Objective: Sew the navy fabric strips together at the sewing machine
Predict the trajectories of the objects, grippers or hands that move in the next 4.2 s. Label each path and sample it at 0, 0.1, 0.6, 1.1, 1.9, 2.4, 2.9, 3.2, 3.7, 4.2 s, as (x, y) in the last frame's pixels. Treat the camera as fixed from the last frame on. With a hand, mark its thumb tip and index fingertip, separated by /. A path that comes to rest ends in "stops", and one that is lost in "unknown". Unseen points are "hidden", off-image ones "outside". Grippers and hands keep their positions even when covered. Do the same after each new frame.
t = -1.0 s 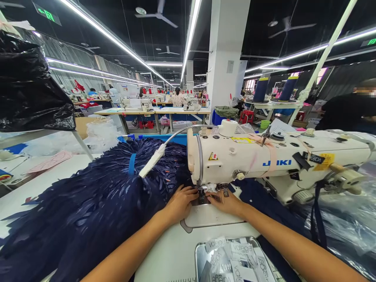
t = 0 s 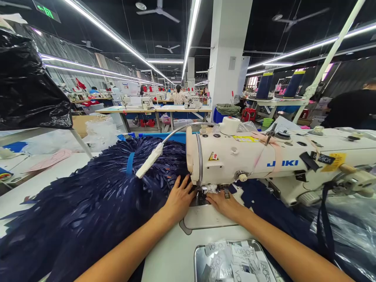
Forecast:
navy fabric strap: (201, 197) (201, 197) (202, 196) (181, 201) hidden hidden hidden hidden hidden hidden
navy fabric strap: hidden hidden hidden hidden hidden (205, 236) (209, 213) (184, 198) (201, 209) (203, 212)
short navy fabric piece: hidden hidden hidden hidden hidden hidden hidden (247, 199) (218, 208) (216, 200)
left hand: (189, 198)/(198, 191) (190, 197)/(199, 191) (191, 193)/(200, 188) (168, 217)/(174, 209) (188, 257)/(185, 256) (198, 227)/(191, 233) (205, 210)/(207, 221) (201, 212)/(203, 219) (198, 222)/(205, 222) (190, 227)/(203, 229)
right hand: (208, 198)/(204, 196) (208, 198)/(206, 197) (207, 196)/(204, 197) (212, 207)/(204, 206) (151, 183)/(156, 178) (224, 207)/(226, 209) (252, 200)/(246, 203) (250, 194)/(246, 198) (218, 214)/(219, 211) (222, 207)/(219, 209)

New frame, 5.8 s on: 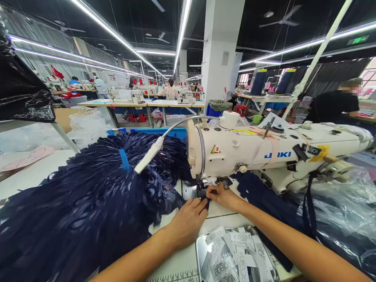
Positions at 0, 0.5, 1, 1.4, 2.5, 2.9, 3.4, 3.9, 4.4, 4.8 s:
navy fabric strap: (205, 201) (204, 200) (203, 197) (203, 195) (197, 191) stops
left hand: (198, 220)/(205, 215) (195, 218)/(206, 215) (198, 215)/(207, 210) (200, 211)/(207, 206) (186, 199)/(197, 199) (189, 201)/(201, 198) (191, 203)/(201, 201) (189, 202)/(200, 198) (185, 195)/(199, 194) (187, 194)/(188, 190)
right hand: (208, 195)/(207, 199) (209, 195)/(207, 199) (212, 197)/(202, 197) (212, 194)/(202, 193) (207, 201)/(201, 196) (208, 199)/(201, 198) (208, 200)/(202, 200) (207, 199)/(202, 198) (206, 194)/(200, 189) (204, 186)/(202, 188)

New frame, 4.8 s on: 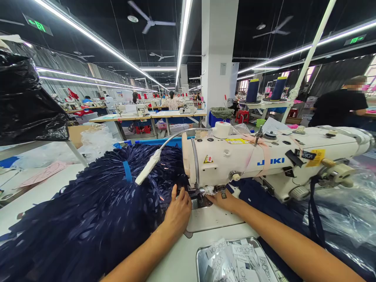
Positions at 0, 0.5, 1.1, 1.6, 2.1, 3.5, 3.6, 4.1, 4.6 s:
navy fabric strap: hidden hidden hidden hidden hidden (208, 248) (205, 227) (205, 207) (205, 211)
short navy fabric piece: hidden hidden hidden hidden hidden (243, 193) (243, 193) (218, 197) (209, 201)
left hand: (188, 204)/(190, 200) (186, 201)/(194, 194) (187, 197)/(197, 191) (191, 198)/(196, 193) (113, 227)/(132, 215) (195, 237)/(196, 249) (201, 231)/(196, 244) (198, 216)/(207, 220) (196, 230)/(208, 222)
right hand: (205, 195)/(203, 197) (207, 199)/(204, 199) (207, 199)/(202, 199) (207, 199)/(202, 200) (196, 230)/(187, 227) (247, 199)/(246, 203) (247, 200)/(246, 203) (219, 205)/(217, 206) (214, 207)/(213, 207)

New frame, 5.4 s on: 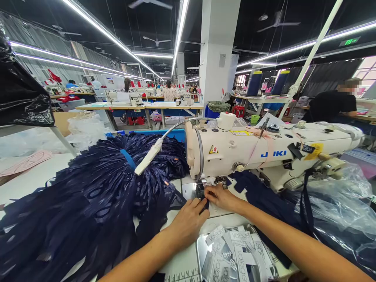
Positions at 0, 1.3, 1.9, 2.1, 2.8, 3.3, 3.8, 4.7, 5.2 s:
navy fabric strap: (204, 204) (202, 197) (202, 195) (200, 193) stops
left hand: (195, 220)/(204, 219) (200, 207)/(205, 205) (200, 203)/(206, 198) (195, 203)/(205, 203) (190, 202)/(202, 199) (187, 210)/(201, 201) (188, 207)/(200, 199) (186, 195)/(191, 188) (187, 191)/(194, 187)
right hand: (208, 196)/(207, 200) (214, 195)/(201, 193) (211, 192)/(201, 190) (209, 195)/(202, 192) (208, 198)/(201, 199) (207, 201)/(201, 199) (206, 203)/(201, 197) (205, 189)/(203, 191) (205, 190)/(202, 191)

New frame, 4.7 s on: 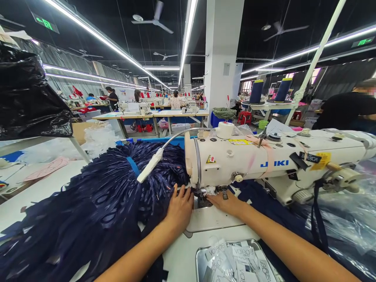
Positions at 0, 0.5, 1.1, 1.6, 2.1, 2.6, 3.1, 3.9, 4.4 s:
navy fabric strap: hidden hidden hidden hidden hidden hidden (198, 253) (203, 206) (204, 211)
short navy fabric piece: hidden hidden hidden hidden hidden hidden hidden (237, 183) (214, 209)
left hand: (188, 204)/(193, 197) (189, 200)/(196, 195) (191, 197)/(197, 195) (191, 197)/(198, 191) (159, 201)/(166, 197) (160, 209)/(167, 206) (184, 244)/(177, 257) (199, 223)/(210, 222) (198, 232)/(207, 227)
right hand: (208, 198)/(206, 200) (207, 199)/(205, 200) (208, 200)/(205, 199) (209, 197)/(206, 198) (211, 195)/(210, 201) (214, 208)/(209, 210) (249, 201)/(250, 208) (246, 185)/(242, 187) (218, 212)/(220, 218)

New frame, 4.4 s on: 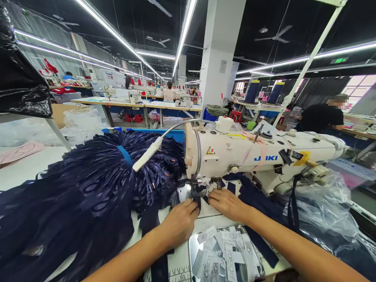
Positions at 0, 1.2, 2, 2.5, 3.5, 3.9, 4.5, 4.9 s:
navy fabric strap: (196, 201) (198, 203) (197, 199) (196, 196) (191, 192) stops
short navy fabric piece: (206, 199) (195, 191) stops
left hand: (190, 220)/(199, 216) (194, 221)/(196, 218) (192, 214)/(199, 209) (193, 211)/(199, 205) (183, 202)/(193, 203) (185, 201)/(196, 199) (181, 204)/(194, 200) (180, 204)/(194, 199)
right hand: (210, 202)/(211, 208) (200, 196)/(201, 202) (204, 199)/(197, 199) (206, 195)/(195, 194) (201, 198)/(195, 195) (202, 198)/(194, 198) stops

